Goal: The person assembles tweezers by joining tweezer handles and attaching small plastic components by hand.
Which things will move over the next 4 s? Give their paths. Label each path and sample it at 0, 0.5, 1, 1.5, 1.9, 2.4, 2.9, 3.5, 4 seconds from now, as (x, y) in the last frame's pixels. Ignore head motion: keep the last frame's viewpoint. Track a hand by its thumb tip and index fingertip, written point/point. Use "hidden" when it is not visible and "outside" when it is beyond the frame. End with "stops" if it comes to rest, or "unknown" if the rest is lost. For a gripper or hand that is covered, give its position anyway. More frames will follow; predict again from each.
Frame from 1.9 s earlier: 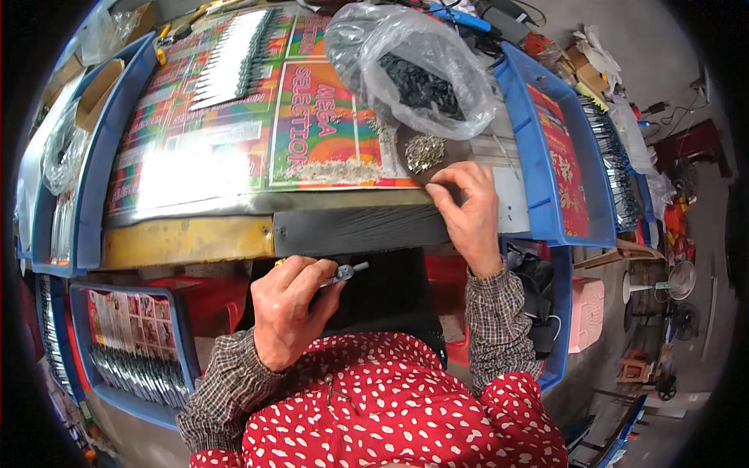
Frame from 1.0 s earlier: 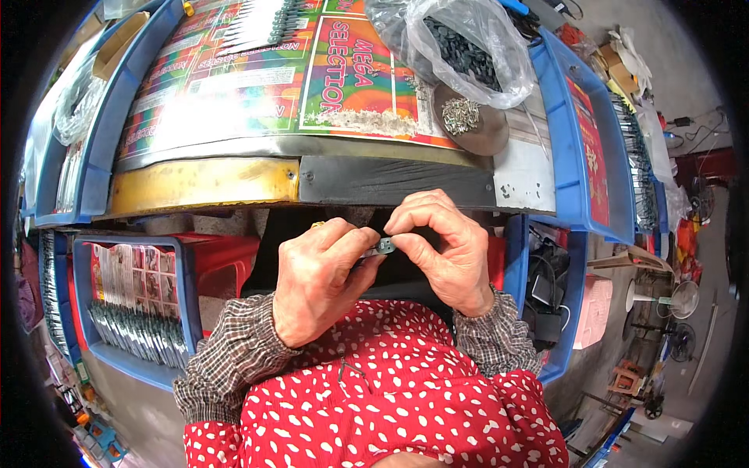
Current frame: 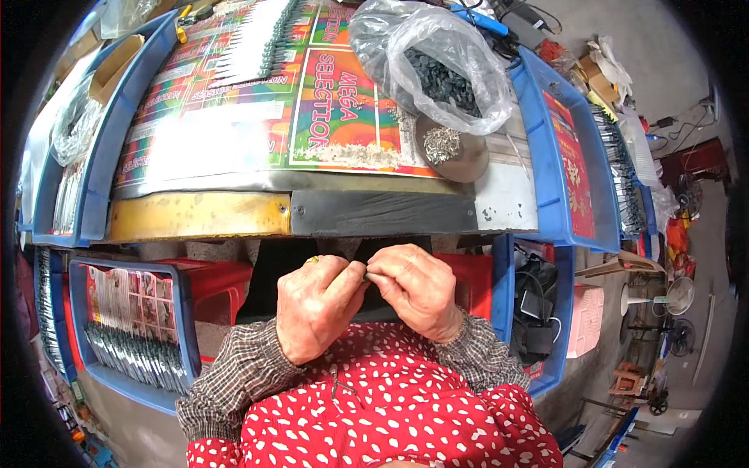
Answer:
assembled metal tweezers with dark cap: (364, 275) (372, 270) (376, 269) (372, 254) (357, 253) (361, 255) (359, 259) (364, 262) (364, 267)
tiny metal screw: hidden hidden hidden hidden hidden hidden (456, 175) (462, 186) (440, 230)
left hand: (356, 283)/(362, 269) (363, 278)/(367, 262) (366, 278)/(373, 260) (362, 265)/(367, 246) (345, 264)/(350, 245) (352, 267)/(355, 248) (348, 269)/(353, 251) (355, 274)/(358, 257) (358, 278)/(359, 261)
right hand: (373, 275)/(376, 264) (380, 260)/(380, 256) (379, 257)/(377, 260) (445, 189)/(451, 180) (441, 180)/(453, 154) (448, 183)/(454, 166) (461, 181)/(462, 173) (465, 192)/(469, 187) (439, 234)/(443, 218)

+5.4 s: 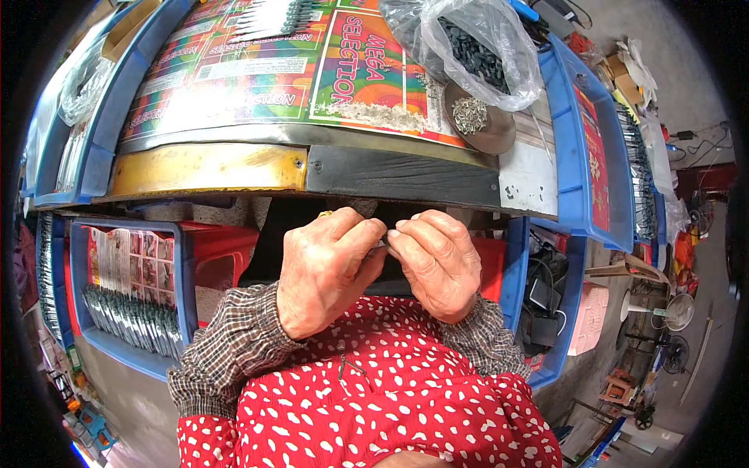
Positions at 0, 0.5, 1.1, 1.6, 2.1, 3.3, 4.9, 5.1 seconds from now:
assembled metal tweezers with dark cap: (380, 243) (385, 236) (386, 239) (385, 236) (315, 124) (281, 44) (264, 41) (264, 41)
left hand: (374, 251)/(381, 231) (371, 248)/(378, 228) (374, 249)/(380, 232) (375, 249)/(380, 228) (313, 132)/(314, 113) (268, 48)/(280, 38) (79, 145)/(80, 143) (80, 136)/(77, 135)
right hand: (390, 253)/(396, 230) (401, 236)/(401, 214) (403, 233)/(393, 225) (391, 225)/(390, 224) (436, 196)/(438, 186) (430, 191)/(430, 183) (466, 182)/(468, 178) (548, 190)/(551, 187)

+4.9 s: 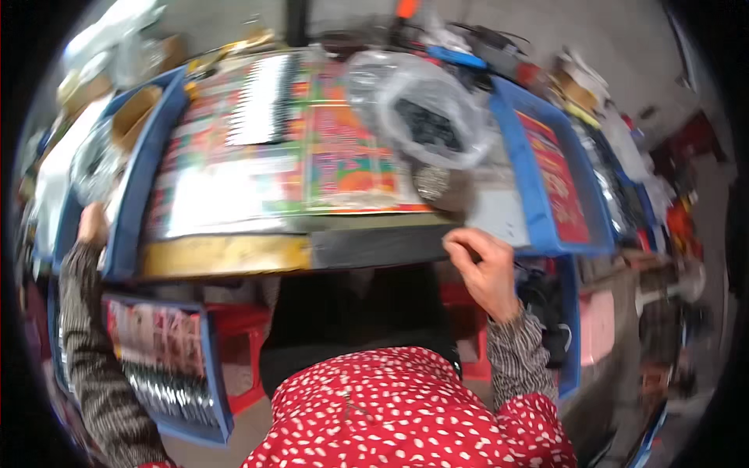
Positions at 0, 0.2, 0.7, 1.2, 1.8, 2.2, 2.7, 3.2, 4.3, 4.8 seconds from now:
metal tweezer handle: hidden hidden hidden (204, 191) (255, 224) (328, 253) (404, 301) (397, 302) (394, 304) (405, 301)
metal tweezer handle: hidden hidden hidden hidden (574, 208) (540, 228) (425, 295) (404, 301) (400, 303) (409, 303)
left hand: (96, 216)/(96, 214) (94, 207)/(93, 206) (98, 186)/(97, 174) (191, 198)/(193, 188) (251, 230)/(252, 221) (327, 262)/(326, 250) (408, 297)/(408, 292) (400, 299)/(403, 291) (397, 298)/(399, 292) (406, 309)/(403, 295)
right hand: (448, 245)/(449, 241) (519, 233)/(522, 230) (559, 222)/(561, 221) (559, 229)/(564, 230) (572, 218)/(576, 211) (534, 239)/(536, 233) (420, 307)/(415, 269) (398, 312)/(396, 271) (394, 316)/(391, 273) (412, 302)/(405, 290)

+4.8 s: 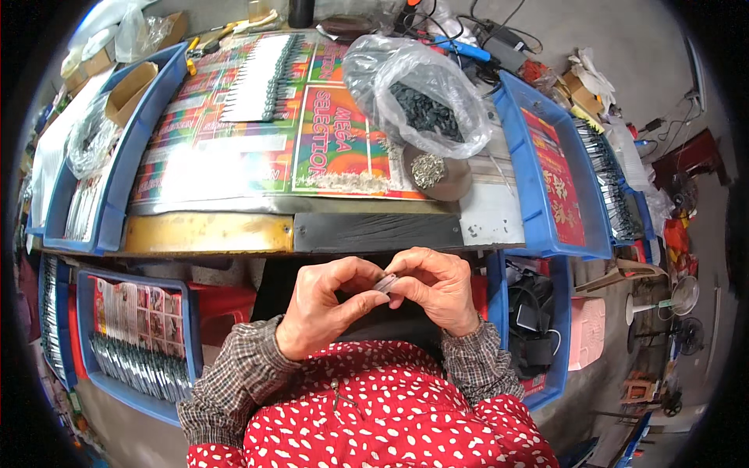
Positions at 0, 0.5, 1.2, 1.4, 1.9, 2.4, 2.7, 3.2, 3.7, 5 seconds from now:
metal tweezer handle: (382, 284) (360, 272) (344, 268) (345, 266) (343, 264) (349, 276) (355, 281) (362, 291) (361, 293) (356, 306)
metal tweezer handle: (386, 287) (362, 276) (346, 271) (347, 270) (345, 267) (351, 279) (357, 284) (365, 294) (363, 296) (358, 308)
small dark plastic cap: hidden hidden hidden hidden (439, 129) (426, 208) (402, 253) (391, 280) (389, 281) (375, 299)
left hand: (382, 293)/(380, 278) (363, 279)/(365, 262) (342, 275)/(347, 257) (345, 275)/(348, 256) (343, 274)/(346, 255) (348, 284)/(351, 267) (356, 287)/(360, 268) (361, 299)/(366, 281) (358, 301)/(363, 283) (362, 313)/(364, 296)
right hand: (389, 286)/(382, 273) (415, 223)/(412, 217) (436, 129)/(436, 118) (433, 130)/(434, 120) (443, 130)/(444, 121) (436, 210)/(431, 195) (412, 254)/(403, 240) (404, 270)/(391, 263) (398, 265)/(385, 269) (381, 284)/(372, 289)

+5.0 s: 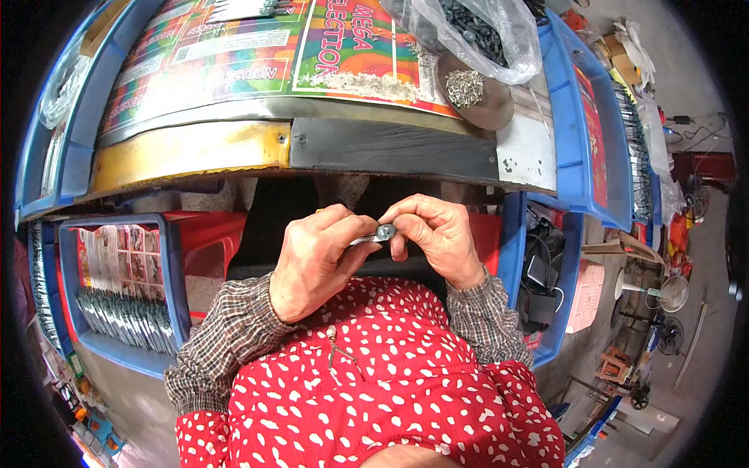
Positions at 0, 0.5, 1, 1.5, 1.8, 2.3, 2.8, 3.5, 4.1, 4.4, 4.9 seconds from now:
metal tweezer handle: (364, 239) (366, 246) (368, 244) (371, 225) (357, 204) (337, 198) (347, 203) (364, 223) (367, 220) (369, 216) (374, 209)
metal tweezer handle: (365, 241) (367, 248) (369, 246) (372, 227) (358, 207) (338, 200) (348, 206) (366, 225) (368, 222) (371, 218) (375, 212)
small dark plastic cap: (386, 232) (383, 239) (382, 237) (385, 221) (375, 198) (356, 191) (366, 195) (377, 218) (374, 217) (370, 222) (386, 206)
left hand: (369, 248)/(374, 228) (369, 249)/(372, 232) (368, 246)/(372, 231) (366, 232)/(372, 213) (353, 214)/(361, 192) (334, 207)/(338, 184) (345, 209)/(348, 188) (360, 233)/(364, 211) (360, 231)/(366, 210) (356, 234)/(364, 215) (363, 219)/(370, 199)
right hand: (395, 214)/(383, 219) (391, 235)/(380, 228) (390, 235)/(379, 228) (393, 224)/(387, 206) (463, 142)/(469, 130) (459, 131)/(472, 108) (473, 126)/(478, 119) (385, 216)/(391, 204) (386, 214)/(389, 200) (381, 220)/(381, 206) (433, 167)/(438, 157)

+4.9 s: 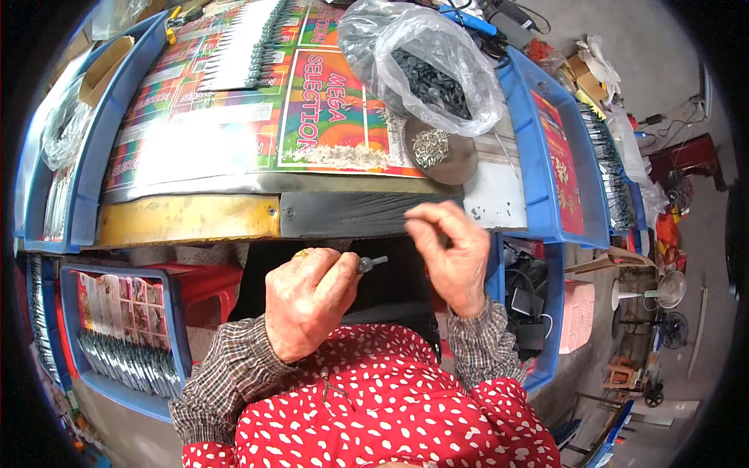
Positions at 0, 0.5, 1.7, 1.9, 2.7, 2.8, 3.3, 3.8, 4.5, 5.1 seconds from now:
metal tweezer handle: (357, 268) (334, 262) (332, 275) (332, 273) (346, 283) (347, 282) (309, 238) (274, 193) (243, 98) hidden
metal tweezer handle: (358, 270) (335, 264) (333, 278) (333, 276) (348, 285) (348, 284) (310, 241) (275, 196) (245, 100) hidden
small dark plastic cap: (367, 264) (346, 257) (348, 268) (349, 266) (359, 276) (357, 277) (320, 232) (286, 187) (257, 95) hidden
left hand: (349, 277)/(353, 260) (326, 272)/(331, 252) (332, 282)/(332, 264) (333, 281)/(333, 261) (350, 289)/(347, 274) (347, 290)/(347, 275) (338, 276)/(338, 269) (276, 193)/(276, 173) (234, 104)/(244, 89) (230, 104)/(236, 97)
right hand: (407, 225)/(411, 216) (428, 185)/(432, 165) (443, 169)/(449, 165) (447, 177)/(452, 172) (370, 276)/(371, 267) (368, 281)/(369, 267) (366, 288)/(352, 263) (386, 232)/(384, 211) (386, 218)/(385, 205) (398, 216)/(392, 204)

